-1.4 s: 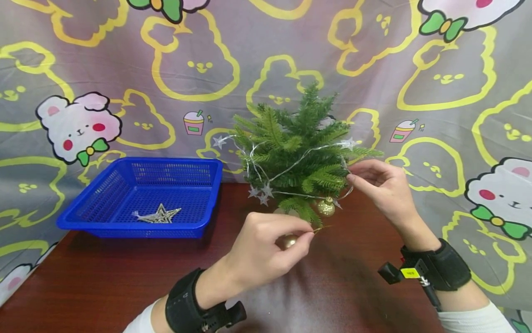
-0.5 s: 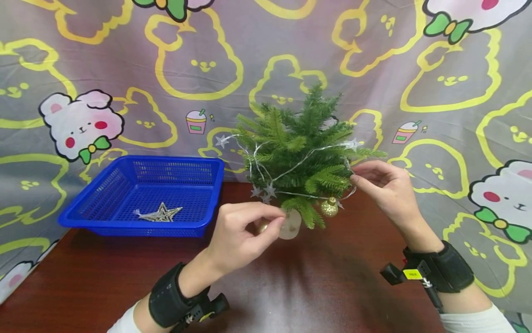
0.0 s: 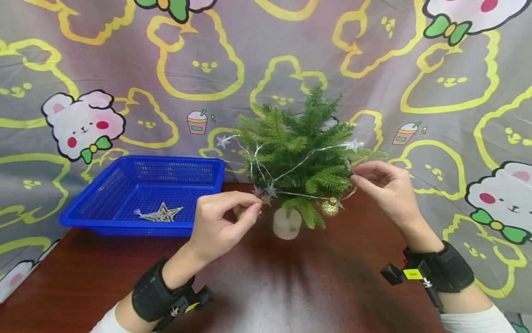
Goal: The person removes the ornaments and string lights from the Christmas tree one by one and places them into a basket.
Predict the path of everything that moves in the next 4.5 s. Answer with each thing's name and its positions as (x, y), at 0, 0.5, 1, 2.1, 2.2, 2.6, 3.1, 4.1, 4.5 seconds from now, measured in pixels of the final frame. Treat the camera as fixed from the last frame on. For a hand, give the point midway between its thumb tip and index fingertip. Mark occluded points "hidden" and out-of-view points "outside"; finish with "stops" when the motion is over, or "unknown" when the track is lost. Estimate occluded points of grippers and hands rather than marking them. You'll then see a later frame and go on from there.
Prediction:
smooth gold ball ornament: (239, 213) (207, 198) (178, 191) hidden hidden hidden hidden hidden hidden
left hand: (258, 206) (223, 189) (195, 179) (180, 184) (180, 185) (178, 199) (176, 211) (171, 222) unknown

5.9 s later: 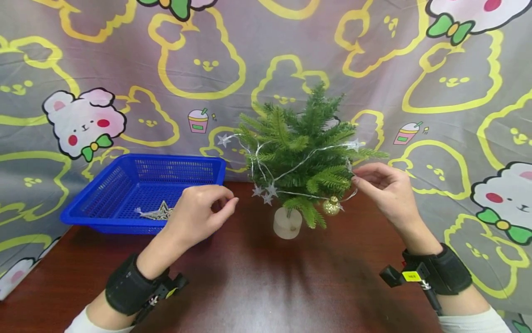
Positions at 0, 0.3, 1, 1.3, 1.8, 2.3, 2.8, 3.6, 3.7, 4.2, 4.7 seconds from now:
left hand: (234, 202) (273, 203) (331, 211) (333, 210) (339, 206) (339, 205) (337, 205) (337, 200) stops

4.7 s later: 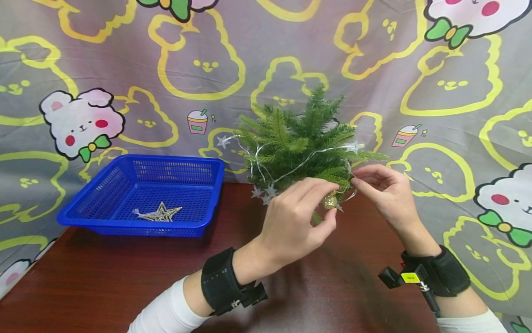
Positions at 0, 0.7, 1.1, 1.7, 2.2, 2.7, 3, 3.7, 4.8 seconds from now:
glittery gold ball ornament: (329, 201) (328, 195) (327, 188) (332, 188) (338, 192) (338, 194) (337, 193) (328, 190) (332, 193)
left hand: (335, 198) (336, 191) (336, 186) (341, 184) (348, 191) (350, 194) (347, 192) (338, 189) (345, 190)

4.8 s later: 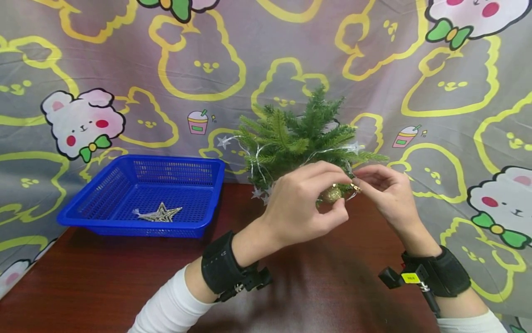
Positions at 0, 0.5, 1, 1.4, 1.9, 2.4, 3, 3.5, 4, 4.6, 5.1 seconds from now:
glittery gold ball ornament: (332, 194) (334, 202) (336, 218) (336, 224) hidden hidden hidden hidden (326, 194) hidden hidden
left hand: (345, 191) (348, 201) (348, 216) (346, 217) (338, 202) (339, 188) (334, 186) (339, 188) (343, 183) (354, 185) (362, 194)

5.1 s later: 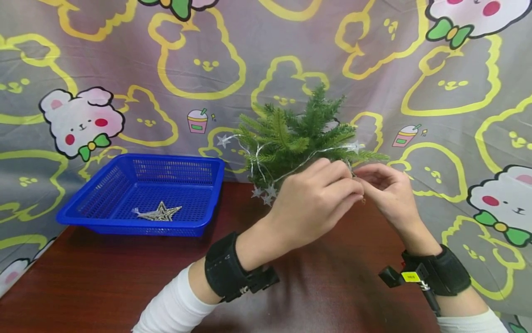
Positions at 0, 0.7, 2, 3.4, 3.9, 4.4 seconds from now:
glittery gold ball ornament: hidden (306, 195) (223, 188) (186, 185) (185, 187) (184, 191)
left hand: (362, 193) (332, 190) (248, 175) (199, 179) (196, 185) (191, 194)

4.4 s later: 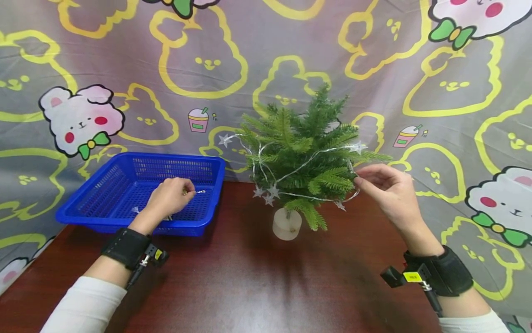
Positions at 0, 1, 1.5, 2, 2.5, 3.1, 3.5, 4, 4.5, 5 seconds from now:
glittery gold ball ornament: (185, 191) hidden hidden hidden hidden hidden hidden (180, 220) stops
left hand: (192, 194) (183, 215) (183, 218) unknown
right hand: (357, 177) (357, 178) (357, 178) (357, 177) (357, 177) (357, 176) (361, 174) (369, 175) (344, 184) (326, 184)

